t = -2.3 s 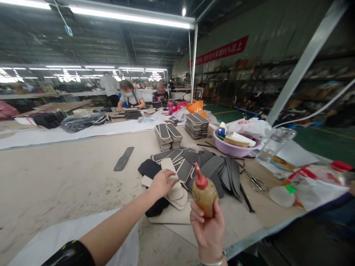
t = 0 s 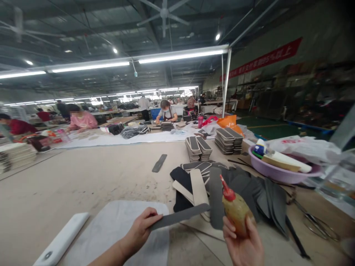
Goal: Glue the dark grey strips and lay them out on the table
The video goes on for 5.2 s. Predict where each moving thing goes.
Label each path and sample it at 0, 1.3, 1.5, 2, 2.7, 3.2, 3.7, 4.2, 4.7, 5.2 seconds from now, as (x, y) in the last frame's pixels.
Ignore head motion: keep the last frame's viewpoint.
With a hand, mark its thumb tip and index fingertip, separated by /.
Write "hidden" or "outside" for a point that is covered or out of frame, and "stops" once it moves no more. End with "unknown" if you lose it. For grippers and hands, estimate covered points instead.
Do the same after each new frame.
glue bottle with red nozzle: (236, 211) outside outside outside (182, 256) (175, 265) outside (190, 263) outside (194, 265)
dark grey strip: (179, 216) (142, 244) (141, 243) (144, 243) (145, 244) (146, 241) stops
left hand: (155, 219)/(166, 215) outside outside outside outside outside stops
right hand: (247, 218)/(241, 212) outside outside outside/(143, 262) (180, 262)/(196, 250) outside/(188, 259) outside outside/(204, 259) outside outside/(208, 262)

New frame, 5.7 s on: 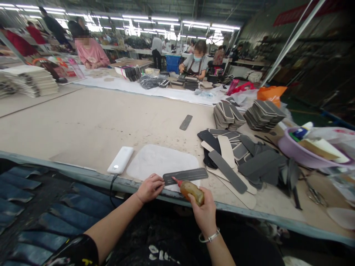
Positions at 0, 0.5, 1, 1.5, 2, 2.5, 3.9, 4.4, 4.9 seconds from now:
glue bottle with red nozzle: (190, 191) (195, 190) (186, 197) (221, 187) (226, 191) (223, 193) hidden hidden (253, 177)
dark grey strip: (185, 175) (186, 176) (186, 176) (185, 175) (184, 176) (184, 175) (174, 116) (179, 121) (179, 121)
left hand: (163, 185)/(166, 186) (163, 185)/(166, 186) (164, 185)/(167, 185) (164, 184)/(166, 185) (164, 184)/(166, 185) (164, 184)/(165, 186) (172, 117)/(172, 119) (177, 127)/(176, 129) (195, 133)/(194, 133)
right hand: (192, 195)/(198, 188) (196, 194)/(204, 188) (187, 199)/(193, 191) (222, 190)/(231, 187) (226, 193)/(236, 191) (225, 197)/(231, 195) unknown

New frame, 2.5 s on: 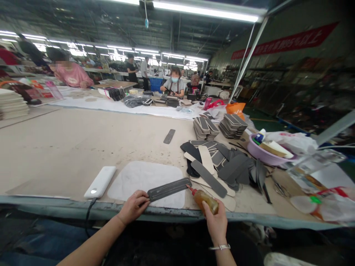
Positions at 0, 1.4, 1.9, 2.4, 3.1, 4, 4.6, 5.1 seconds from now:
glue bottle with red nozzle: (204, 200) hidden hidden (228, 180) (230, 180) (176, 206) (161, 202) (181, 202)
dark grey strip: (169, 188) (157, 132) (163, 136) stops
dark grey strip: (209, 178) (209, 178) (209, 178) (209, 178) (209, 170) (164, 193) stops
left hand: (148, 201)/(150, 203) (154, 133)/(155, 135) (161, 142)/(160, 144) (177, 146)/(176, 146) (192, 163)/(191, 164) (140, 205)/(144, 202) (139, 207)/(146, 201) (141, 204)/(145, 201)

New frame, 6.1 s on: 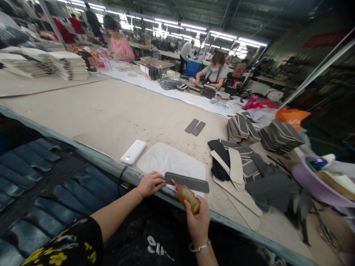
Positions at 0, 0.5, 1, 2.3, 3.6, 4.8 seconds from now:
glue bottle with red nozzle: (187, 198) (215, 209) (186, 200) (229, 217) (208, 205) (191, 197)
right hand: (187, 202)/(195, 197) (215, 212)/(227, 211) (187, 204)/(193, 198) (230, 219)/(241, 220) (209, 208)/(217, 204) (193, 199)/(200, 194)

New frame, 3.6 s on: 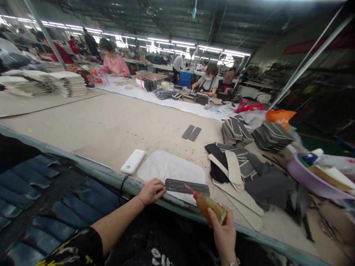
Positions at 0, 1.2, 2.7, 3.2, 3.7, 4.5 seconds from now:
glue bottle with red nozzle: (209, 208) (192, 201) hidden hidden (245, 210) (262, 219)
dark grey strip: (187, 188) (188, 185) (185, 129) (185, 127) (189, 129) (189, 129)
left hand: (165, 190)/(167, 190) (164, 187)/(166, 189) (180, 136)/(179, 133) (180, 133)/(178, 135) (223, 159)/(222, 160) (253, 187)/(252, 177)
right hand: (210, 210)/(218, 206) (194, 203)/(200, 198) unknown

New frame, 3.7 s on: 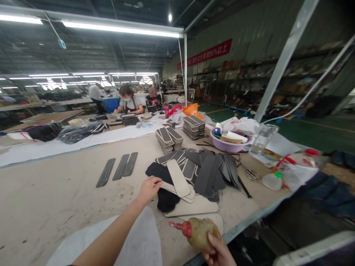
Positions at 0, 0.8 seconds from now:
glue bottle with red nozzle: (200, 233) (216, 230)
left hand: (161, 182)/(162, 182) (200, 187)/(196, 176)
right hand: (210, 233)/(208, 225) (227, 233)/(219, 236)

